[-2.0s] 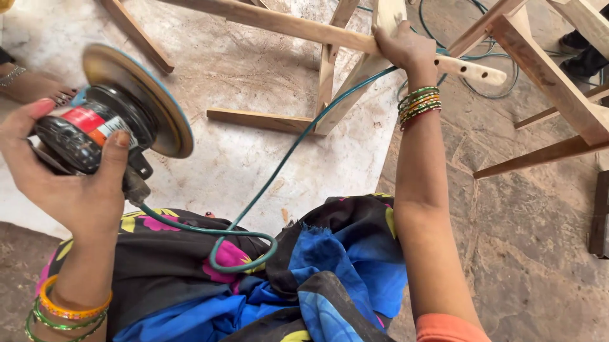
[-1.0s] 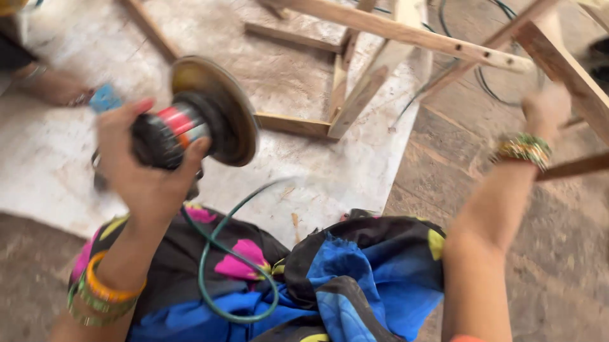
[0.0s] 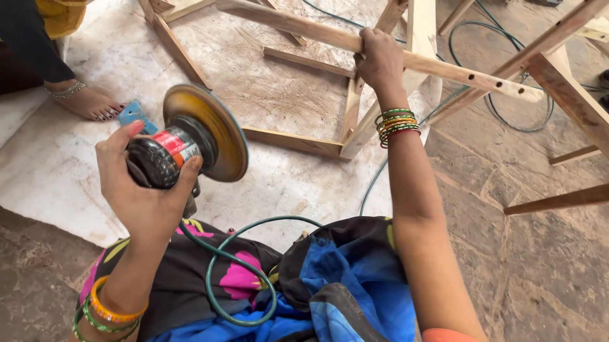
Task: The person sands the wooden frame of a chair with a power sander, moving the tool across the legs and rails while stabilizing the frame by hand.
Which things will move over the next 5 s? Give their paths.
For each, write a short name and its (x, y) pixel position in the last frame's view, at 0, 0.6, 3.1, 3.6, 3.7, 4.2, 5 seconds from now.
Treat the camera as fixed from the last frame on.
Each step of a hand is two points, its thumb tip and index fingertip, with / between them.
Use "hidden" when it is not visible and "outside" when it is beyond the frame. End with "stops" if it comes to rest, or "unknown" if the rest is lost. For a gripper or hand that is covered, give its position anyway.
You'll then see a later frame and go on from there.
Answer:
black power sander with yellow disc: (186, 145) (192, 144) hidden hidden hidden (317, 2) (344, 11)
wooden chair frame: (376, 90) (373, 81) (342, 197) (356, 178) (355, 167) (368, 139) (362, 130)
green air hose: (271, 219) (275, 202) hidden hidden hidden (250, 174) (275, 175)
right hand: (357, 56)/(364, 43) (358, 43)/(359, 31) (437, 249)/(444, 226) (352, 199)/(346, 181) (351, 201)/(341, 194) (331, 237)/(335, 203) (327, 231)/(325, 203)

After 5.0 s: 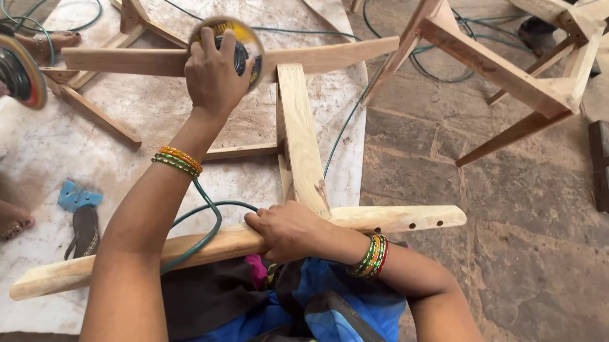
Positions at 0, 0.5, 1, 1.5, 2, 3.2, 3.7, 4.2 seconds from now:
black power sander with yellow disc: (226, 53) (222, 42) (232, 33) (227, 36) (236, 47) (215, 48) (165, 39) (172, 38)
green air hose: (217, 215) (225, 213) (233, 213) (233, 212) (241, 218) (241, 222) (224, 226) (219, 220)
left hand: (250, 63)/(228, 38) (241, 45)/(217, 25) (263, 45)/(249, 27) (237, 39)/(254, 29) (242, 43)/(261, 31) (257, 51)/(244, 43) (200, 45)/(206, 34) (182, 51)/(168, 37)
right hand: (268, 254)/(261, 229) (274, 174)/(248, 158) (214, 39)/(223, 22) (203, 35)/(221, 32) (223, 33)/(234, 30) (203, 32)/(208, 30) (136, 29)/(160, 33) (113, 31)/(128, 29)

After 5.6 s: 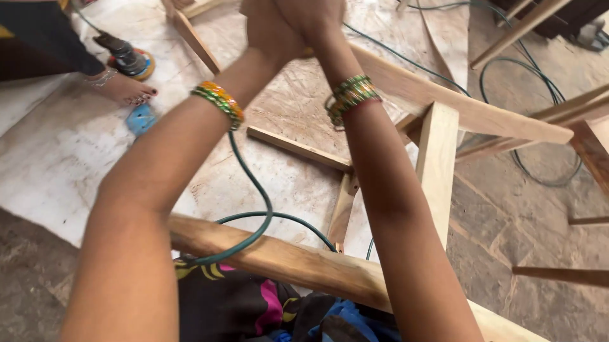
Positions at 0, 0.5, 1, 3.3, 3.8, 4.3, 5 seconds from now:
black power sander with yellow disc: hidden (313, 11) (322, 32) hidden (283, 6) outside (330, 18)
green air hose: hidden (257, 203) (266, 219) hidden (233, 192) (233, 183) (265, 206)

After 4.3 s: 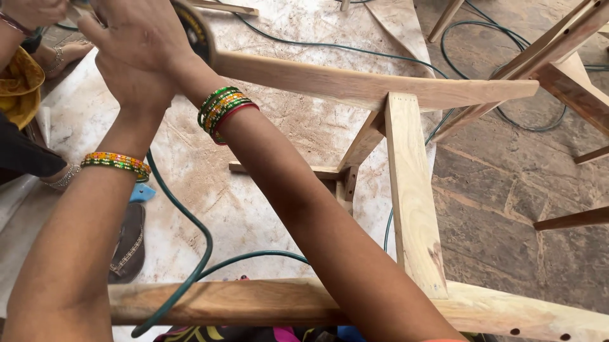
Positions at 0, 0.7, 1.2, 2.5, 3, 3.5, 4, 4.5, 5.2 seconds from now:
black power sander with yellow disc: (176, 30) (243, 47) (363, 67) hidden (248, 68) (167, 51) (104, 111) (324, 106) (311, 119)
wooden chair frame: (381, 185) (381, 185) (381, 185) (381, 185) (381, 185) (381, 185) (381, 185) (383, 215) (391, 215)
green air hose: (208, 242) (245, 263) (291, 257) (274, 273) (256, 270) (234, 261) (241, 245) (312, 263) (312, 260)
left hand: (166, 43)/(131, 17) (292, 66)/(259, 39) (387, 85)/(379, 61) (319, 82)/(301, 78) (266, 76)/(247, 76) (154, 56)/(119, 41) (91, 85)/(30, 67) (340, 103)/(331, 58) (338, 114)/(326, 88)
right hand: (81, 17)/(101, 8) (230, 35)/(247, 34) (381, 61)/(379, 59) unknown

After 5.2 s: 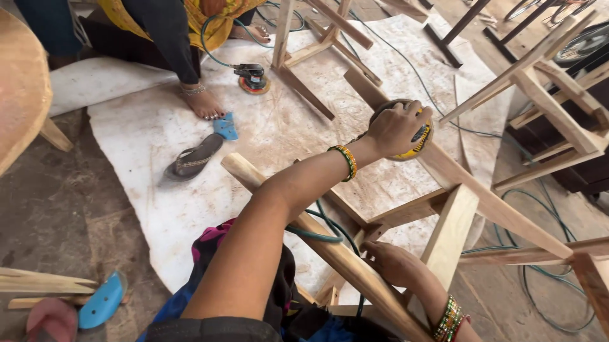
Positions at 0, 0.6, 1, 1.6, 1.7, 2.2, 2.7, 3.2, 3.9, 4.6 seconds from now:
black power sander with yellow disc: (402, 129) (429, 151) (479, 207) (486, 208) (487, 207) (480, 190) (479, 192) (495, 204) stops
wooden chair frame: (409, 242) (407, 245) (404, 248) (404, 243) (405, 242) (406, 230) (406, 231) (407, 228) stops
green air hose: (331, 228) (330, 228) (342, 234) (344, 235) (345, 233) (348, 236) (347, 237) (349, 238) (346, 237) (340, 241)
left hand: (421, 138)/(427, 114) (446, 164)/(460, 139) (495, 221)/(526, 200) (500, 221)/(530, 188) (502, 217)/(526, 183) (498, 198)/(516, 160) (498, 201)/(516, 165) (510, 220)/(542, 186) (509, 220)/(543, 183) (511, 217)/(547, 178)
right hand: (367, 258)/(360, 246) (367, 259)/(361, 248) (365, 257)/(362, 246) (363, 254)/(364, 246) (363, 252)/(364, 246) (361, 249)/(364, 239) (360, 249)/(363, 241) (362, 247)/(363, 239) (360, 247)/(364, 240) (356, 236)/(356, 234)

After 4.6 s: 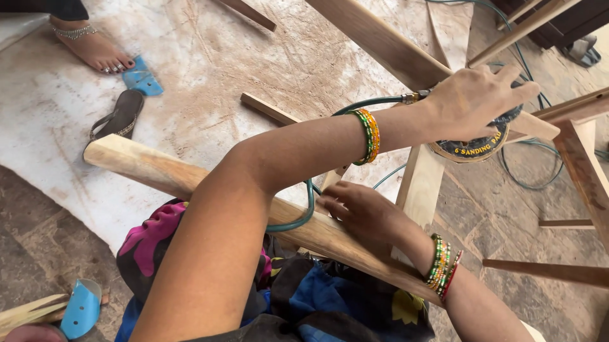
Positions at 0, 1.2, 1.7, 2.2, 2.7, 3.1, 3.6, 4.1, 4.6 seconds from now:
black power sander with yellow disc: (474, 123) (470, 109) (485, 125) (469, 118) (471, 115) (471, 117) (473, 116) (474, 122) (472, 121)
wooden chair frame: (381, 176) (395, 162) (403, 167) (400, 164) (401, 161) (402, 166) (403, 167) (405, 165) (400, 161)
left hand: (491, 134)/(535, 81) (488, 115)/(522, 68) (502, 122)/(540, 90) (488, 129)/(519, 83) (491, 129)/(527, 79) (488, 132)/(524, 80) (489, 130)/(524, 80) (501, 144)/(539, 84) (504, 142)/(527, 90)
right hand: (324, 203)/(324, 198) (320, 253)/(306, 215) (322, 272)/(317, 232) (327, 254)/(321, 226) (321, 258)/(313, 225) (315, 261)/(313, 225) (317, 269)/(315, 235) (320, 273)/(315, 232) (317, 270)/(314, 228)

